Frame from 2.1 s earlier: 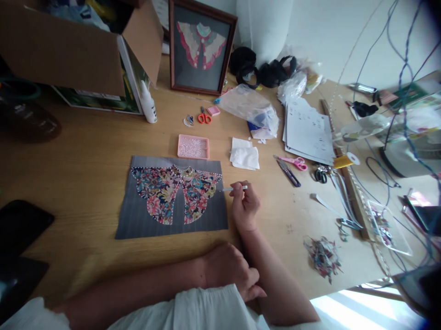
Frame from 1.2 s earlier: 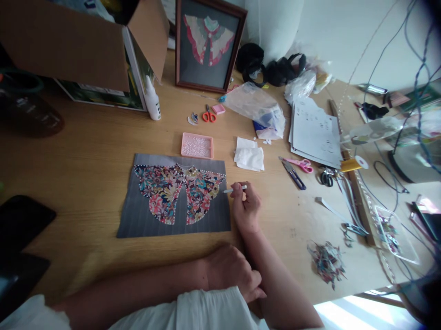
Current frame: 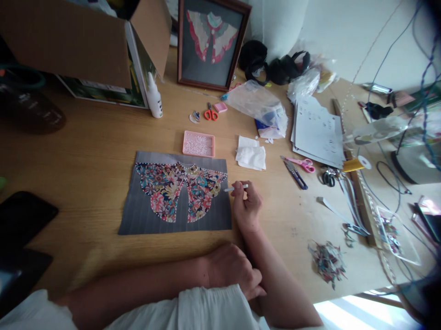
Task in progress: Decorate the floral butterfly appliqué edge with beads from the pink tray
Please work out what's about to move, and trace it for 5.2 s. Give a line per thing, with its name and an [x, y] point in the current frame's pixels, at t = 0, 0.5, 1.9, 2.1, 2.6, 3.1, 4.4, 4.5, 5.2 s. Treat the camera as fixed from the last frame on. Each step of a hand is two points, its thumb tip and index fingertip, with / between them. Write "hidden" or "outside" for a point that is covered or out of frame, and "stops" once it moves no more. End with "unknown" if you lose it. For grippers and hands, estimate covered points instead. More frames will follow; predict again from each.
white bead picker pencil: [236, 188] [239, 188] [244, 188] [255, 185] [259, 179] [251, 183] [239, 180] stops
right hand: [238, 184]/[233, 191] [242, 183]/[235, 190] [248, 184]/[241, 189] [258, 181]/[251, 186] [256, 181]/[251, 176] [245, 185]/[239, 181] [243, 178]/[234, 178] stops

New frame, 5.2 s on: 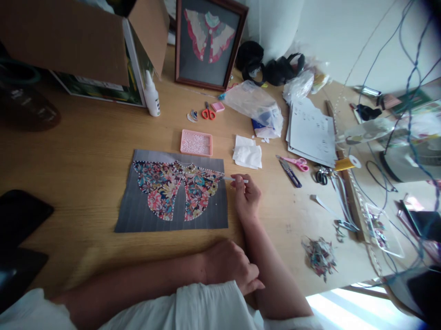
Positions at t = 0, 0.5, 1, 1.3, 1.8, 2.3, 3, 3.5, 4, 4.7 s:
white bead picker pencil: [236, 180] [242, 180] [241, 192] [237, 191] [240, 192] [240, 192] [242, 191] [237, 204] [221, 204] [229, 205]
left hand: [260, 290]/[245, 279] [261, 290]/[245, 278] [261, 290]/[245, 278] [261, 291]/[245, 278] [262, 291]/[245, 279] [262, 291]/[246, 278] [264, 294]/[247, 279] [269, 319]/[246, 290] [270, 315]/[249, 285] [267, 312]/[247, 284]
right hand: [239, 178]/[231, 179] [245, 178]/[237, 180] [237, 187]/[227, 181] [233, 188]/[223, 182] [235, 187]/[226, 186] [236, 188]/[226, 185] [233, 186]/[230, 186] [227, 201]/[224, 205] [218, 203]/[215, 207] [228, 204]/[224, 205]

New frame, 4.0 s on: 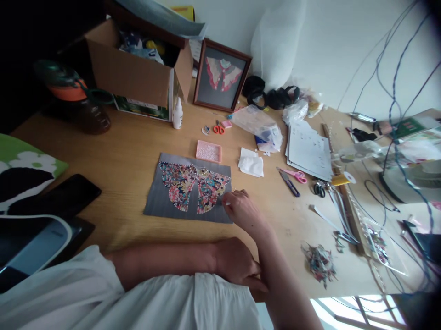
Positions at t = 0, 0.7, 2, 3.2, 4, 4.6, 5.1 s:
white bead picker pencil: [228, 203] [235, 205] [243, 201] [246, 204] hidden hidden hidden
left hand: [270, 299]/[252, 277] [268, 297]/[250, 276] [265, 289]/[249, 273] [266, 289]/[252, 272] [265, 288]/[249, 274] [266, 288]/[248, 272] [254, 281]/[246, 271]
right hand: [226, 202]/[223, 205] [235, 203]/[231, 205] [246, 200]/[233, 189] [248, 204]/[234, 193] [250, 215]/[238, 199] [252, 200]/[241, 188] [216, 149]/[207, 145]

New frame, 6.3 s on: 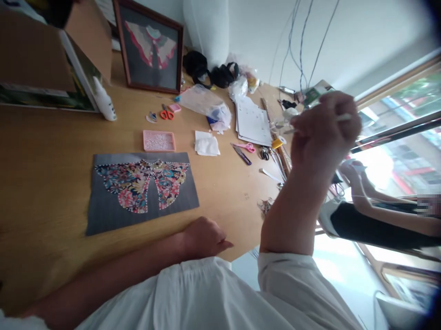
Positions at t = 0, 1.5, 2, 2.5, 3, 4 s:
white bead picker pencil: [320, 123] [220, 168] [178, 137] [180, 134] [229, 171] [220, 149]
left hand: [229, 246]/[215, 245] [233, 249]/[218, 244] [233, 250]/[218, 244] [234, 251]/[217, 244] [233, 248]/[222, 240] [235, 253]/[225, 243]
right hand: [320, 97]/[306, 99] [209, 161]/[202, 159] [173, 137]/[167, 138] [170, 132]/[172, 134] [246, 157]/[230, 161] [244, 132]/[220, 143]

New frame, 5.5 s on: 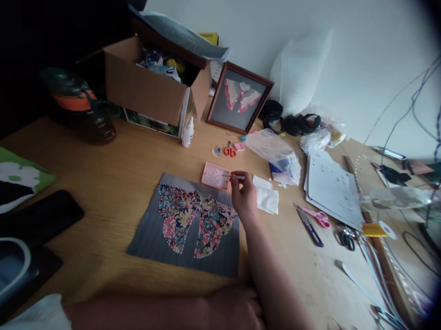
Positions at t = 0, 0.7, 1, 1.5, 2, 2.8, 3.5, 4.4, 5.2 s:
left hand: [254, 326]/[245, 326] [257, 325]/[244, 326] [255, 326]/[244, 326] [253, 328]/[244, 326] [254, 329]/[244, 327] [255, 327]/[244, 327] outside/[250, 329] outside outside

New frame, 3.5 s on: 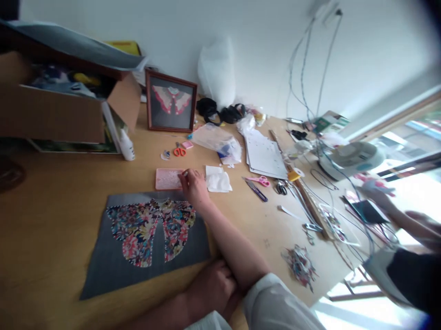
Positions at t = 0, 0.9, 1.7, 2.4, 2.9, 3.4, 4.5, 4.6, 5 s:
white bead picker pencil: hidden hidden hidden hidden hidden [188, 175] [182, 207] [179, 209] [175, 211]
left hand: [239, 295]/[233, 294] [236, 289]/[240, 296] [239, 294]/[242, 303] [244, 304]/[239, 314] [240, 308]/[230, 308] [243, 313]/[232, 305] unknown
right hand: [180, 175]/[181, 180] [178, 175]/[183, 179] [177, 175]/[183, 178] [177, 174]/[183, 177] [180, 174]/[182, 180] [181, 175]/[183, 181] [179, 204]/[181, 209] [177, 206]/[179, 210] [173, 209]/[175, 212]

